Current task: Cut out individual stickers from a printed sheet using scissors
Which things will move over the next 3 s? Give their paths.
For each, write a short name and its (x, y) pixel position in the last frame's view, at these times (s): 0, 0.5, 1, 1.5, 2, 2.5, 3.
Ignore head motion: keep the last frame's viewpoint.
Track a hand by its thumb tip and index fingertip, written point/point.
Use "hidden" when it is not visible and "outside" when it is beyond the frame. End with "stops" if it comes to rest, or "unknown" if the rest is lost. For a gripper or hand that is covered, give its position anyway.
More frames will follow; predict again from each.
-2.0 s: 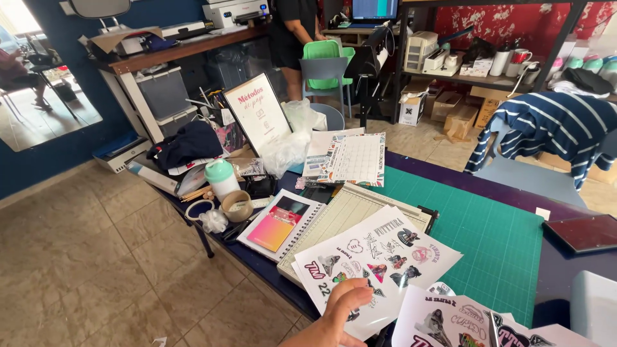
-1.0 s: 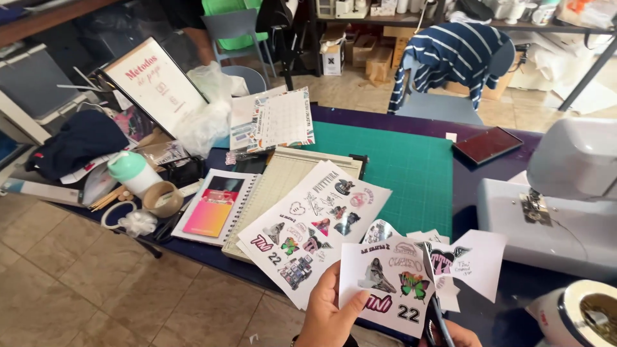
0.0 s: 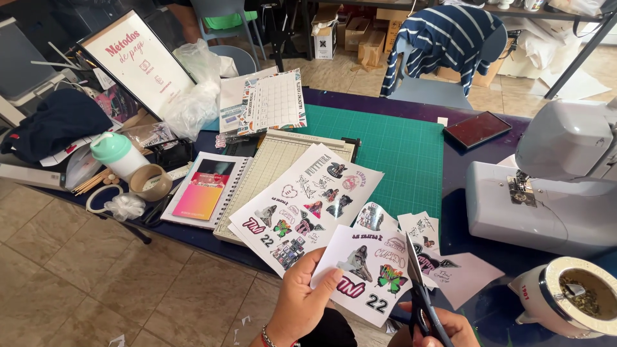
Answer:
black-handled scissors: (421, 301) (419, 301) (413, 284) (409, 294) (419, 326) (423, 335) (428, 342)
sticker sheet piece with green butterfly: (364, 273) (361, 271) (363, 254) (348, 240) (362, 258) (365, 265) (371, 279)
left hand: (340, 271)/(341, 251) (337, 267)/(339, 248) (341, 253)/(343, 237) (329, 254)/(325, 234) (349, 278)/(340, 247) (349, 285)/(342, 253) (353, 293)/(352, 260)
right hand: (419, 339)/(402, 308) (416, 342)/(402, 310) (406, 308)/(395, 289) (412, 322)/(393, 304) outside/(400, 332) outside/(411, 346) outside

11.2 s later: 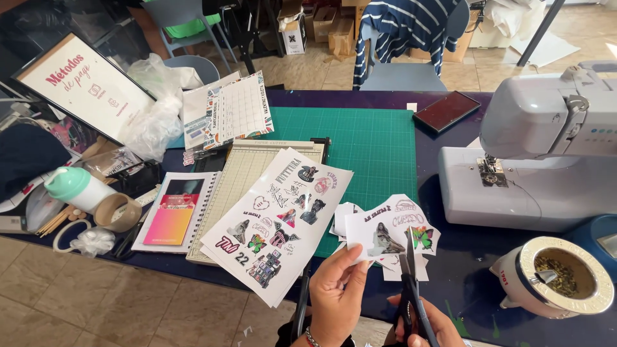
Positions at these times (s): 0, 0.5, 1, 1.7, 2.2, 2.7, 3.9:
black-handled scissors: (411, 287) (420, 285) (415, 296) (409, 311) (417, 308) (412, 309) (413, 312)
sticker sheet piece with green butterfly: (390, 233) (399, 234) (394, 236) (395, 260) (403, 261) (396, 263) hidden
left hand: (364, 268)/(360, 249) (376, 277)/(372, 259) (366, 266)/(359, 250) (365, 269)/(356, 252) (378, 277)/(367, 259) (365, 272)/(358, 255) (370, 290)/(370, 258)

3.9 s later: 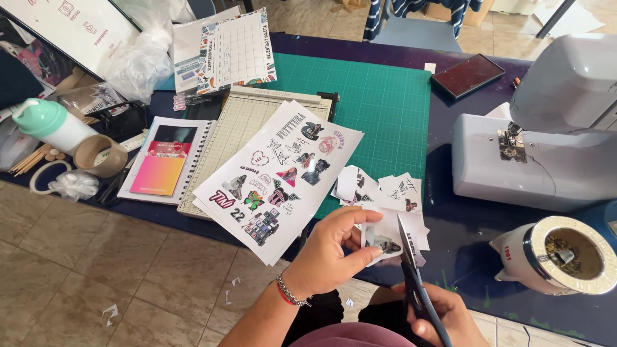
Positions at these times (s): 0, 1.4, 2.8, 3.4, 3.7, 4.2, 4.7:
black-handled scissors: (413, 276) (460, 287) (444, 304) (442, 309) (439, 304) (431, 291) (417, 256)
sticker sheet piece with green butterfly: hidden (401, 232) (401, 260) (397, 260) (398, 264) (394, 255) (385, 223)
left hand: (376, 252)/(380, 221) (387, 235)/(390, 229) (398, 259)/(396, 244) (398, 257)/(395, 245) (401, 263)/(397, 251) (397, 252)/(392, 240) (379, 224)/(378, 213)
right hand: (415, 325)/(394, 292) (457, 336)/(441, 298) outside/(426, 323) outside/(430, 328) outside/(416, 315) (447, 340)/(408, 311) (415, 293)/(400, 280)

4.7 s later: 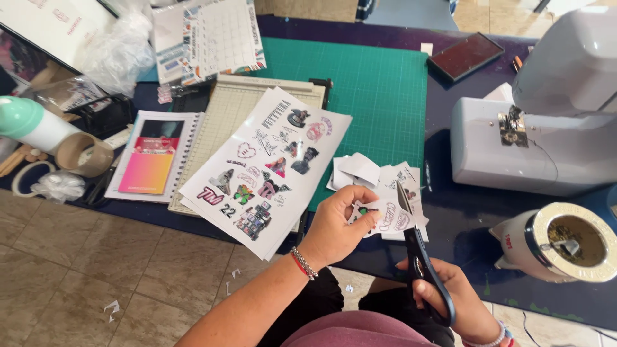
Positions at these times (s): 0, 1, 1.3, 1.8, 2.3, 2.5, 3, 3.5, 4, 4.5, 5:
black-handled scissors: (416, 247) (404, 266) (407, 266) (415, 263) (416, 265) (403, 274) (405, 274) (406, 275) (406, 274) (398, 259) (397, 274)
sticker sheet piece with green butterfly: (384, 216) (378, 221) (378, 222) (377, 221) (376, 222) (379, 225) (380, 232) (379, 233) (377, 236) (368, 221) (372, 226)
left hand: (377, 217)/(376, 205) (378, 236)/(374, 215) (380, 237)/(375, 216) (376, 238)/(372, 215) (374, 236)/(370, 216) (377, 239)/(373, 217) (383, 246)/(380, 224) (381, 246)/(381, 227) (380, 248)/(380, 227) (372, 231)/(367, 217) (374, 236)/(371, 217)
right hand: (415, 285)/(399, 271) (410, 315)/(382, 273) (414, 317)/(384, 274) (422, 310)/(387, 271) (419, 315)/(388, 269) (410, 325)/(380, 275) (409, 322)/(382, 276) (410, 322)/(383, 282) (403, 320)/(386, 286) (394, 301)/(383, 280) (405, 324)/(377, 279)

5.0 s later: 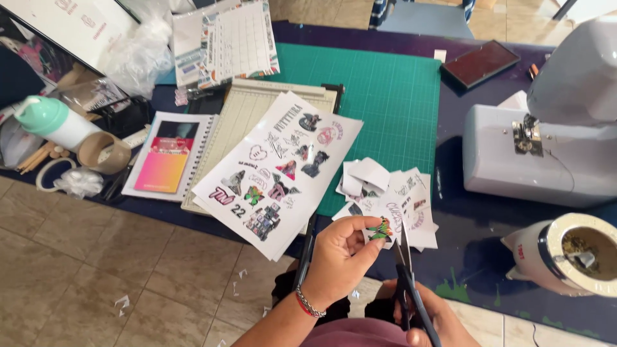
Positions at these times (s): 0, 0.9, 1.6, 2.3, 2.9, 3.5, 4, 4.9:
black-handled scissors: (406, 280) (412, 283) (410, 281) (409, 278) (409, 285) outside outside outside
sticker sheet piece with green butterfly: (381, 231) (388, 242) (384, 242) (381, 244) (373, 243) outside outside outside
left hand: (383, 241)/(381, 222) (390, 253)/(389, 234) (385, 252)/(387, 233) (379, 252)/(388, 238) (377, 251)/(367, 241) outside outside outside
right hand: (412, 331)/(385, 285) (416, 335)/(391, 296) (410, 328)/(393, 300) (410, 326)/(393, 297) (412, 342)/(385, 287) outside outside outside

